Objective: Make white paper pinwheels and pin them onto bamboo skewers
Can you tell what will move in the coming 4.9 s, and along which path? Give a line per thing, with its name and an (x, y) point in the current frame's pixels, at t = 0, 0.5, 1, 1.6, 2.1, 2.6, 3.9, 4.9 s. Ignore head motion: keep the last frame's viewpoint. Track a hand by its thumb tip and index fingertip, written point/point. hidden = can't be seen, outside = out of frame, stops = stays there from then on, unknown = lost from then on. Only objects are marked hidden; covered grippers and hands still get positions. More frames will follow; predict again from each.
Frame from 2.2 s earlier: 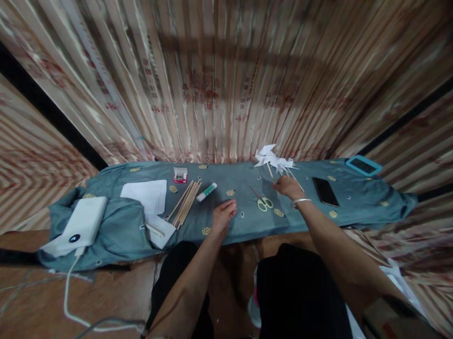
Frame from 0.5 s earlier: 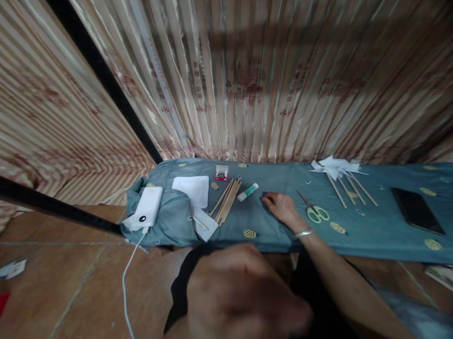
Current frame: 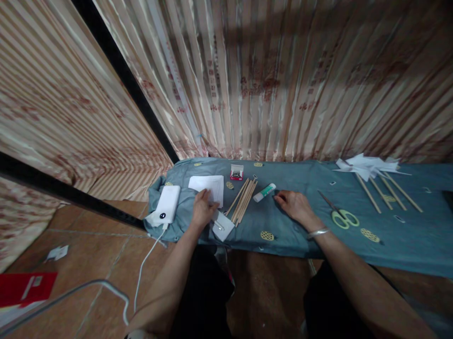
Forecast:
white paper square: (209, 187) (208, 189) (210, 188) (236, 185) (295, 210) (306, 214) (306, 218) (307, 223)
left hand: (215, 204)/(211, 191) (207, 201)/(210, 203) (210, 193)/(211, 193) (234, 197)/(239, 194) (300, 227)/(301, 227) (307, 237)/(309, 239) (291, 229)/(293, 226) (291, 226)/(293, 213)
right hand: (277, 196)/(277, 200) (278, 197)/(279, 201) (280, 198)/(281, 201) (288, 201)/(284, 197) (305, 228)/(295, 222) (316, 235)/(305, 234) (315, 236)/(314, 219) (314, 224)/(317, 229)

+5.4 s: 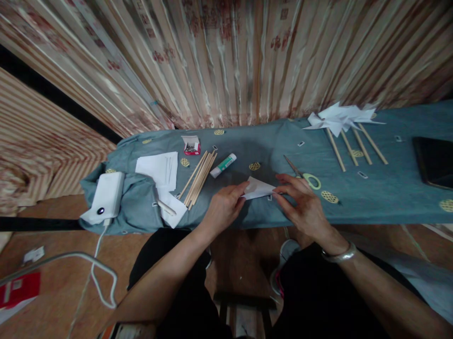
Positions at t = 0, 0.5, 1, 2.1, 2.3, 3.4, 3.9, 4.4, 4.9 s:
white paper square: (258, 189) (253, 191) (250, 189) (250, 189) (252, 189) (252, 193) (260, 177) (247, 194) (256, 201)
left hand: (243, 197)/(249, 184) (245, 203)/(248, 202) (252, 216)/(261, 202) (254, 225)/(257, 202) (253, 225)/(256, 201) (230, 229)/(234, 212) (247, 217)/(248, 193) (247, 206)/(251, 207) (247, 213)/(251, 211)
right hand: (276, 195)/(272, 194) (267, 202)/(262, 204) (261, 188)/(261, 191) (259, 187)/(261, 191) (255, 190)/(260, 188) (284, 192)/(274, 189) (273, 195)/(273, 196) (268, 211)/(259, 209) (272, 210)/(262, 208)

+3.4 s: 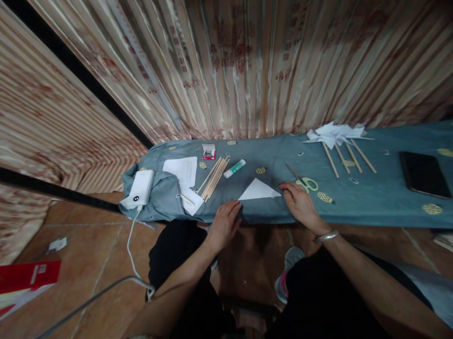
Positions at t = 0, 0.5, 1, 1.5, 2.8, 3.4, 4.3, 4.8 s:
white paper square: (258, 191) (265, 176) (254, 189) (261, 195) (258, 195) (257, 195) stops
left hand: (239, 219)/(243, 205) (254, 206)/(255, 186) (254, 199)/(258, 200) (253, 204)/(257, 203) (247, 199)/(250, 193) stops
right hand: (285, 191)/(277, 189) (276, 191)/(275, 192) (271, 203)/(264, 202) (274, 202)/(266, 202) (267, 194)/(265, 193) (267, 192)/(265, 192) (266, 193)/(263, 192) (261, 208)/(251, 202)

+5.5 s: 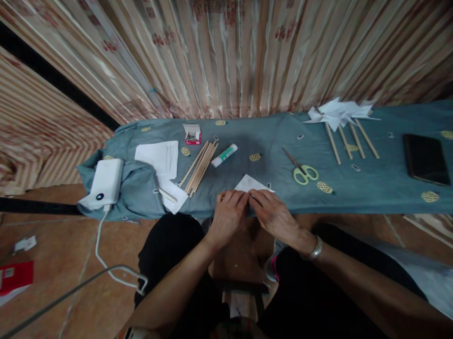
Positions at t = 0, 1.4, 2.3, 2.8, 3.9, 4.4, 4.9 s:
white paper square: (250, 185) (248, 188) (251, 182) (253, 168) (231, 145) (222, 139) (229, 142)
green-handled scissors: (301, 169) (301, 169) (301, 169) (301, 169) (265, 168) (256, 177) (254, 177)
left hand: (248, 206)/(252, 194) (225, 216)/(230, 201) (241, 184)/(238, 177) (245, 175)/(238, 181) (221, 151)/(220, 158) (213, 144)/(212, 153) (220, 148)/(219, 153)
right hand: (256, 207)/(245, 199) (261, 190)/(257, 184) (273, 188)/(265, 188) (296, 169)/(294, 152) (266, 170)/(264, 168) (258, 177)/(247, 177) (254, 183)/(244, 179)

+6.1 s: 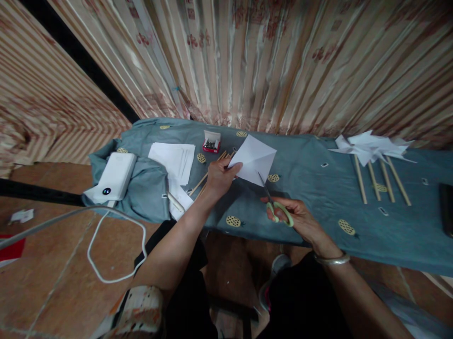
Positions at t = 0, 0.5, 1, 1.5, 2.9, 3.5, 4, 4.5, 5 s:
white paper square: (253, 160) (252, 160) (255, 164) (257, 165) (258, 167) (257, 168) (259, 172) (271, 198) (263, 168)
green-handled scissors: (273, 204) (272, 204) (272, 204) (273, 204) (272, 204) (273, 211) (308, 198) (305, 192) (295, 179)
left hand: (242, 164)/(237, 173) (241, 164)/(235, 174) (243, 167)/(238, 176) (246, 169)/(237, 179) (245, 171)/(240, 180) (245, 171)/(240, 180) (246, 173)/(242, 179) (262, 190)/(257, 190) (273, 183)/(265, 186)
right hand: (271, 210)/(260, 202) (267, 212)/(260, 202) (268, 211)/(260, 202) (269, 210)/(261, 203) (268, 211)/(262, 203) (266, 220)/(261, 209) (298, 202)/(291, 194) (286, 199)/(289, 186) (274, 178)/(284, 173)

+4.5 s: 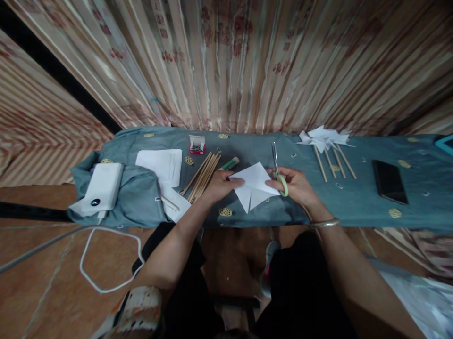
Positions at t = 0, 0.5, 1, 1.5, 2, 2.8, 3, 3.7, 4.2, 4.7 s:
white paper square: (253, 186) (244, 161) (242, 162) (231, 153) (237, 156) stops
green-handled scissors: (278, 176) (270, 167) (266, 171) (251, 198) stops
left hand: (245, 180)/(242, 181) (253, 172)/(247, 176) (245, 170)/(241, 168) (235, 159)/(229, 159) (240, 163)/(234, 164) (240, 164)/(236, 164) (240, 164)/(236, 165) (239, 163)/(234, 163) (240, 162)/(234, 163) (240, 167)/(235, 169)
right hand: (264, 184)/(266, 174) (253, 168)/(261, 164) (249, 173)/(258, 174) (243, 202)/(240, 200) stops

